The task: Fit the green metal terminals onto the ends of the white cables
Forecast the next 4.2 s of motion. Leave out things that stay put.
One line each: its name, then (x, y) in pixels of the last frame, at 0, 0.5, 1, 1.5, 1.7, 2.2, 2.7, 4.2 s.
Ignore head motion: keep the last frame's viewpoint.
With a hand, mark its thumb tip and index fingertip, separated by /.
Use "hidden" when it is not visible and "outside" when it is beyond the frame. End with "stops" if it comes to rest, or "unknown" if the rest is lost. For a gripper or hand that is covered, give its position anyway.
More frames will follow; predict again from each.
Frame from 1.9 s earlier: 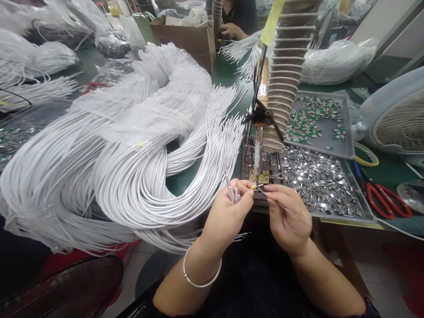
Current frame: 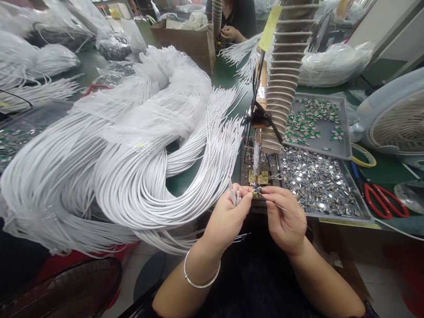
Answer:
small bunch of white cables: (235, 196) (235, 196) (234, 191) (233, 191) (233, 191) (236, 201) (241, 228) (237, 200)
thin solder wire: (280, 207) (280, 207) (279, 203) (279, 203) (279, 203) (288, 205) (271, 222) (281, 210)
left hand: (252, 193)/(248, 202) (256, 193)/(249, 200) (254, 187)/(249, 195) (253, 186)/(248, 195) (252, 185)/(249, 194) (254, 199)/(249, 207) (250, 216)/(258, 216) (254, 199)/(252, 205)
right hand: (269, 202)/(262, 198) (269, 202)/(261, 198) (266, 196)/(260, 190) (266, 196)/(259, 190) (265, 196)/(259, 190) (275, 202)/(267, 200) (301, 203)/(289, 205) (269, 206)/(264, 206)

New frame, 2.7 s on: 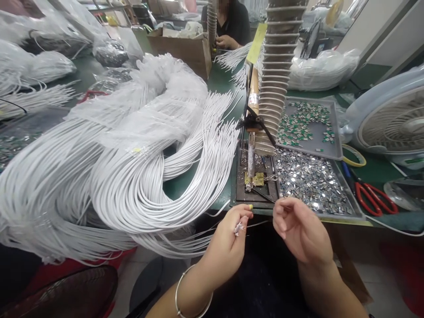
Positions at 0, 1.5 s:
small bunch of white cables: (238, 229) (233, 201)
thin solder wire: (266, 222) (276, 210)
left hand: (247, 217)/(254, 217) (250, 200)/(248, 206)
right hand: (294, 202)/(283, 204) (264, 207)/(259, 207)

